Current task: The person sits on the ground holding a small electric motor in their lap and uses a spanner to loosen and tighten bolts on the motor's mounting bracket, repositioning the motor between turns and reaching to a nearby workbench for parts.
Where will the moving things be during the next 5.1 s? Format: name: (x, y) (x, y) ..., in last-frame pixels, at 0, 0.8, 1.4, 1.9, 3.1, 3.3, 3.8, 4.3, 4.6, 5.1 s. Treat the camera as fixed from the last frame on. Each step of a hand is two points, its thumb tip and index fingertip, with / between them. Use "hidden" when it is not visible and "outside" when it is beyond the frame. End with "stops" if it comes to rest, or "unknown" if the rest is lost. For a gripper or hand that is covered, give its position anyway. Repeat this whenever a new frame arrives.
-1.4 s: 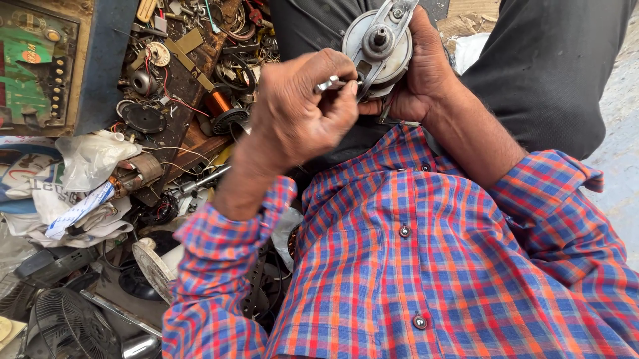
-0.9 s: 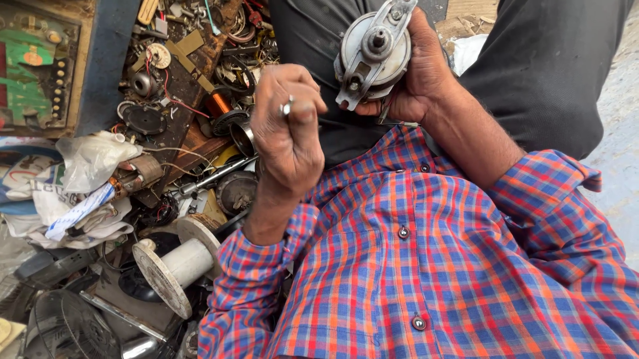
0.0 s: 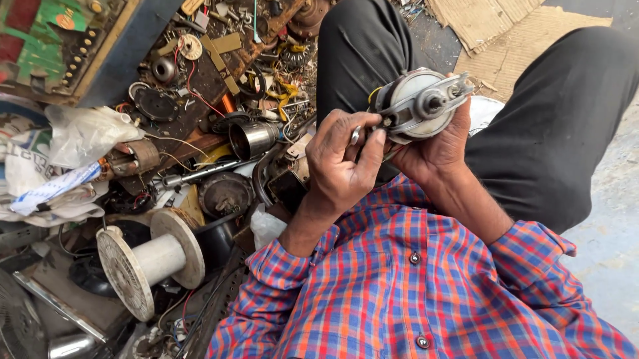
small electric motor with bracket: (419, 105) (408, 108) (405, 106) (403, 105) (400, 101) (400, 100) (407, 101) stops
steel spanner: (355, 137) (306, 130) (368, 127) (373, 128) (356, 118) (360, 125) (387, 115) (376, 117) (373, 116) (370, 116)
left hand: (382, 132)/(377, 119) (317, 123)/(336, 117) (395, 134)/(386, 124) (396, 129)/(390, 121) (378, 122)/(375, 111) (386, 136)/(382, 121) (397, 135)/(390, 120) (391, 138)/(384, 123) (391, 136)/(386, 122) (393, 126)/(387, 117)
right hand: (470, 77)/(403, 80) (469, 83)/(387, 83) (452, 76)/(383, 83) (453, 80)/(384, 81) (455, 77)/(377, 82) (456, 77)/(379, 81) (456, 80)/(380, 80) stops

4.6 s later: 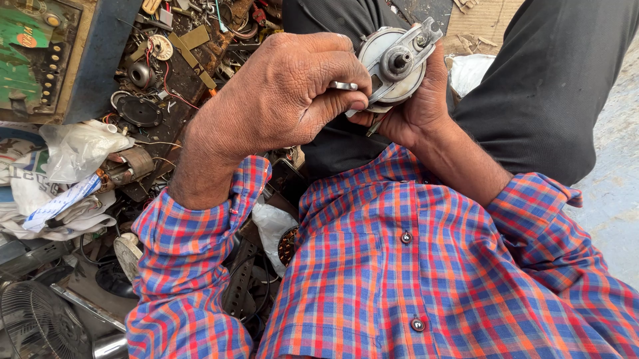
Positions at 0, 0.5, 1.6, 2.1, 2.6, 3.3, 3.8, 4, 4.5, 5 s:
steel spanner: (344, 86) (342, 86) (343, 85) (334, 77) (331, 84) (328, 95) (332, 110) (315, 107) (338, 106) (349, 80)
left hand: (367, 105)/(359, 90) (368, 93)/(360, 85) (373, 93)/(361, 83) (358, 68)/(354, 70) (354, 74)/(350, 75) (328, 81)/(330, 74) (326, 112)/(336, 98) (320, 112)/(321, 97) (364, 109)/(350, 92) (364, 97)/(359, 78)
right hand: (444, 36)/(364, 51) (445, 37)/(366, 51) (444, 33)/(364, 50) (442, 33)/(362, 48) (445, 32)/(363, 48) (444, 28)/(360, 48) (449, 27)/(366, 43) (447, 21)/(363, 43) (439, 22)/(360, 43) (439, 27)/(358, 45)

